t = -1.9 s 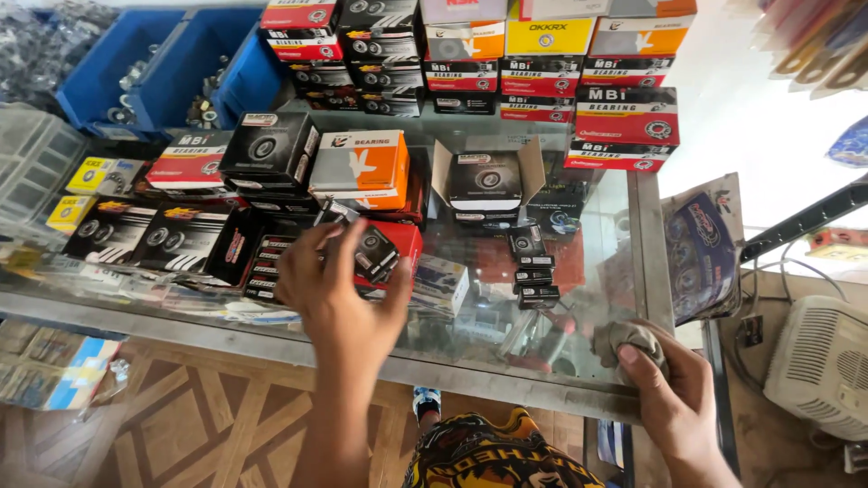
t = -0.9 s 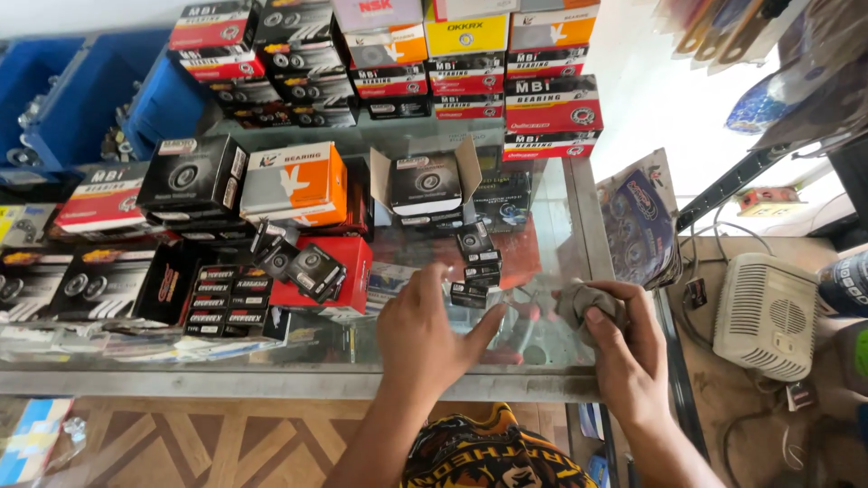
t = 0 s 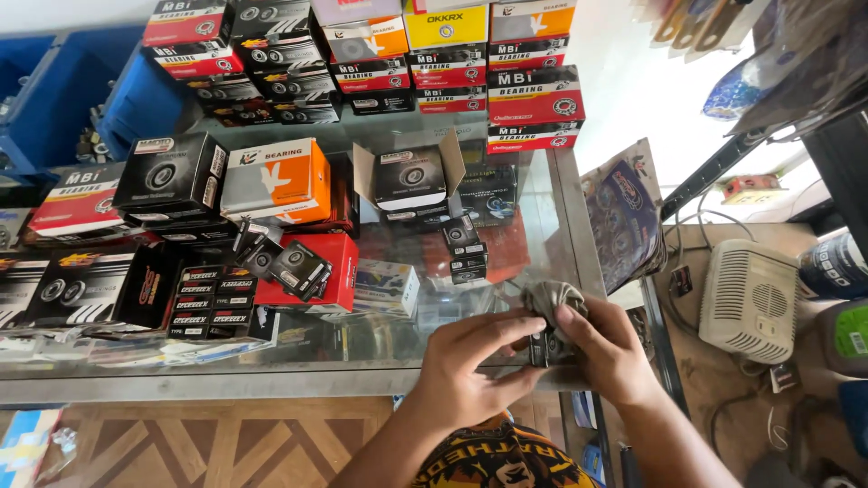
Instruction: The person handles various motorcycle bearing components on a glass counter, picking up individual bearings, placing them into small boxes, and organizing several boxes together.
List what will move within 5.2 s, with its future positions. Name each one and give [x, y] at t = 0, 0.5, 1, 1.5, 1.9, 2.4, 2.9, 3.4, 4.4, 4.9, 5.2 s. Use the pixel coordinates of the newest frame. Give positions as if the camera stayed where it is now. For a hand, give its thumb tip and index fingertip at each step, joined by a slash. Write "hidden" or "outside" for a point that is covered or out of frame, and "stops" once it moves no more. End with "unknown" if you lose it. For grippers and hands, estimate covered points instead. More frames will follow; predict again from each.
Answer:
gray cleaning rag: [553, 304] [581, 318] [587, 314] [567, 299] [557, 303] [543, 294] [547, 352] [555, 338] [533, 263] [471, 332] [405, 344]
small black bearing box: [541, 348] [561, 360] [282, 262] [300, 265] [300, 265] [300, 265] [300, 265] [300, 265] hidden hidden hidden
small black bearing box: [468, 268] [468, 268] [468, 268] [468, 268] [473, 273] [510, 304] [520, 342] [359, 355] [301, 253] stops
small black bearing box: [467, 251] [467, 251] [467, 251] [467, 251] [467, 251] [467, 251] [467, 251] [467, 251] [467, 251] [433, 320] [381, 354]
left hand: [542, 372]/[538, 320] [541, 383]/[527, 356] [298, 280]/[257, 279] [462, 301]/[456, 259] [498, 286]/[459, 247] [501, 319]/[493, 319] [523, 350]/[516, 345] [350, 374]/[336, 371] [290, 322]/[270, 322] [394, 363]/[391, 306] [394, 368]/[380, 314]
right hand: [563, 313]/[546, 302] [584, 320]/[567, 323] [590, 318]/[572, 315] [568, 312]/[566, 279] [566, 308]/[563, 281] [575, 334]/[576, 308] [523, 374]/[542, 323] [548, 336]/[548, 312] [504, 268]/[529, 255] [449, 334]/[473, 325] [396, 350]/[413, 314]

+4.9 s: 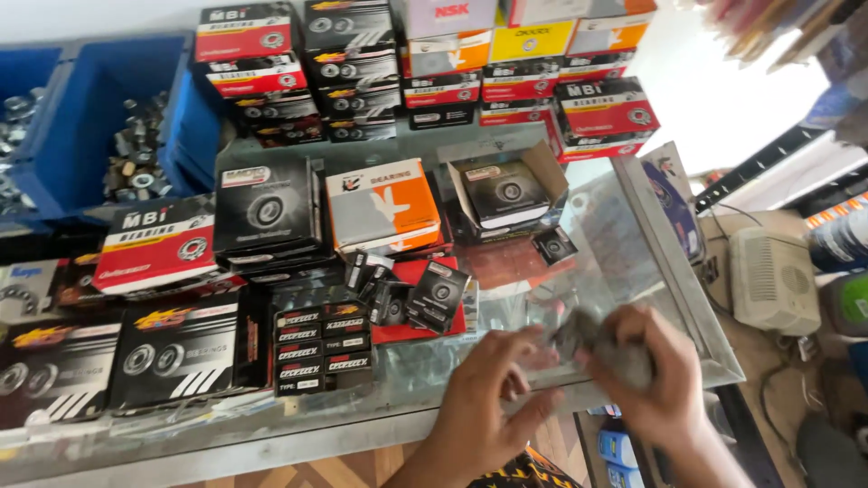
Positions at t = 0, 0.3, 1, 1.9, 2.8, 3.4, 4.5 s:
gray cleaning rag: [610, 351] [554, 373] [570, 362] [591, 233] [591, 346] [582, 343] [512, 211]
small black bearing box: [564, 342] [522, 385] [527, 388] [388, 265] stops
small black bearing box: [553, 245] [553, 245] [553, 245] [550, 241] [553, 365] [548, 390] [401, 245]
left hand: [557, 396]/[543, 336] [545, 399]/[534, 345] [533, 404]/[524, 361] [510, 396]/[504, 384] [537, 382]/[552, 397] [545, 419]/[525, 367] unknown
right hand: [581, 355]/[613, 343] [541, 379]/[559, 340] [531, 394]/[545, 375] [551, 248]/[584, 224] [576, 336]/[563, 343] [566, 350]/[561, 302] [478, 242]/[470, 208]

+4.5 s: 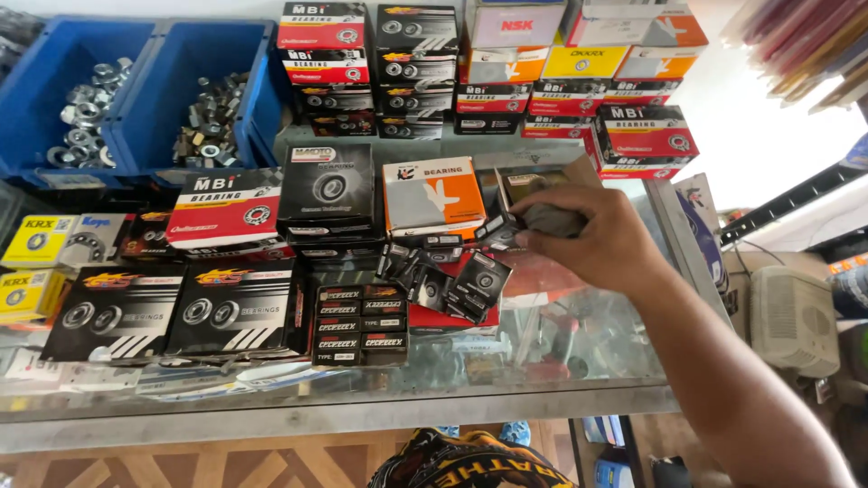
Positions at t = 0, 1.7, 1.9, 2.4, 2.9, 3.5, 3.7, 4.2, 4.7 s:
gray cleaning rag: [553, 220] [598, 243] [602, 298] [683, 324] [707, 280] [637, 304] [643, 298] [650, 304] [638, 328]
open black cardboard carton: [545, 197] [565, 242] [576, 282] [620, 305] [614, 323] [608, 326] [610, 320] [612, 319] [606, 346]
small black bearing box: [496, 232] [479, 277] stops
right hand: [518, 246]/[514, 213] [588, 268]/[571, 224] [587, 308]/[581, 254] [652, 331]/[648, 281] [679, 293]/[665, 263] [611, 317]/[621, 270] [610, 319]/[633, 274] [617, 328]/[635, 274] [624, 356]/[610, 300]

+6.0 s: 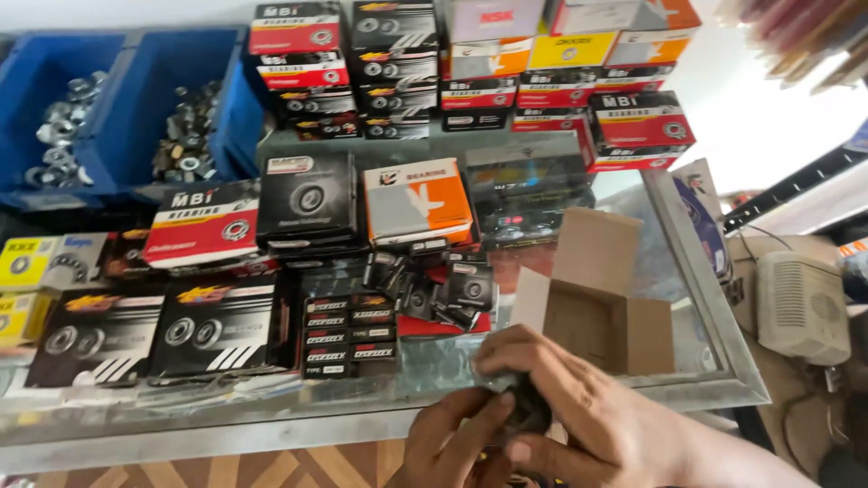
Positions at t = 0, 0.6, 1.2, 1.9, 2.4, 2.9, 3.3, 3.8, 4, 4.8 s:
gray cleaning rag: [518, 404] [450, 381] [439, 371] [435, 379] stops
small black bearing box: hidden hidden [492, 303] [510, 400] [504, 373] [538, 373] [556, 407] [545, 400] [554, 405] [538, 407]
small black bearing box: hidden hidden [511, 307] [520, 335] [539, 339] [568, 335] [583, 364] [577, 362] [585, 367] [562, 371]
small black bearing box: [469, 285] [468, 286] [542, 307] [606, 333] [581, 349] [604, 347] [599, 369] [628, 343] [645, 341] [629, 351]
left hand: [519, 443]/[494, 395] [441, 390]/[415, 372] [449, 407]/[438, 365] [489, 344]/[529, 345] [532, 361]/[540, 327] [584, 378]/[554, 323] [610, 400]/[561, 348] [599, 397]/[560, 343] [606, 400]/[568, 348] [590, 402]/[545, 350]
right hand: [521, 421]/[509, 355] [455, 338]/[452, 247] [508, 340]/[502, 269] [567, 382]/[588, 301] [586, 380]/[585, 317] [621, 386]/[607, 314] [615, 400]/[609, 330] [649, 383]/[635, 313] [673, 371]/[661, 300] [642, 398]/[637, 316]

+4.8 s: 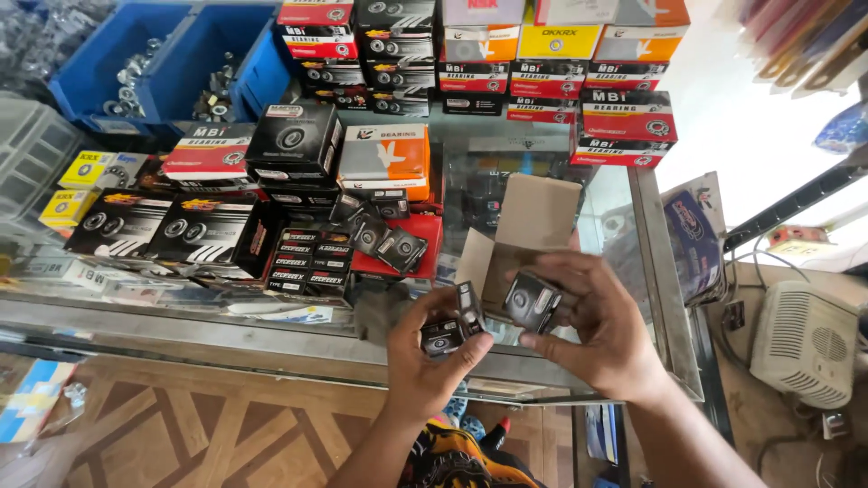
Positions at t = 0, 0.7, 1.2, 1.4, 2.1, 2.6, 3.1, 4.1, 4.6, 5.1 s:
small black bearing box: [441, 336] [451, 346] [444, 342] [446, 339] [458, 329] [471, 337] [479, 345] [497, 363] [528, 331] [555, 231]
small black bearing box: [469, 310] [485, 324] [475, 327] [480, 330] [486, 314] [532, 276] [496, 253] [484, 253] stops
small black bearing box: [532, 301] [504, 330] [492, 322] [499, 328] [504, 308] [540, 266] [495, 240] [483, 239] stops
left hand: [486, 339]/[462, 292] [492, 354]/[483, 304] [491, 362]/[465, 296] [492, 359]/[462, 286] [508, 336]/[480, 275] [497, 326]/[482, 291] [489, 338]/[496, 302] [442, 321]/[484, 293] [515, 349]/[509, 314] [471, 324]/[462, 297]
right hand: [528, 339]/[534, 263] [506, 370]/[495, 302] [500, 368]/[487, 328] [518, 357]/[502, 317] [522, 335]/[512, 291] [535, 296]/[535, 248] [509, 271]/[501, 231] [514, 387]/[505, 338] [544, 349]/[534, 313] [561, 255]/[551, 227]

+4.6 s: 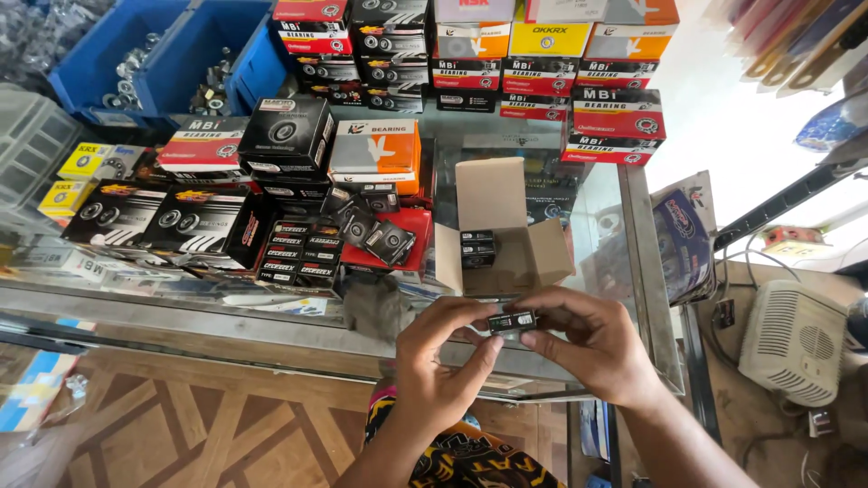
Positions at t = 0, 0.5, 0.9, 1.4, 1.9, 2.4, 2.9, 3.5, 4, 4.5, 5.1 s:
gray cleaning rag: [372, 306] [372, 306] [372, 306] [372, 306] [372, 306] [372, 306] [372, 306] [368, 305] [459, 351] [471, 346] [452, 327]
small black bearing box: [389, 243] [389, 243] [389, 243] [389, 243] [389, 243] [389, 243] [389, 243] [483, 292] [493, 361] [490, 364] [524, 332]
small black bearing box: [513, 323] [540, 225] [527, 257] [541, 268] [482, 261] [473, 260] stops
left hand: [497, 340]/[492, 306] [456, 316]/[447, 289] [449, 317]/[436, 292] [458, 314]/[445, 289] [468, 323]/[466, 288] [466, 327]/[464, 292] [459, 323]/[454, 290] [377, 307]/[344, 287] [460, 365]/[453, 312] [475, 347]/[457, 322] [420, 344]/[448, 306]
right hand: [527, 340]/[519, 305] [544, 249]/[536, 221] [520, 277]/[519, 227] [521, 287]/[527, 257] [484, 274]/[479, 252] [471, 277]/[473, 246] [384, 271]/[392, 224] [474, 330]/[464, 261] [480, 383]/[490, 344] [474, 378]/[493, 337] [515, 348]/[527, 315]

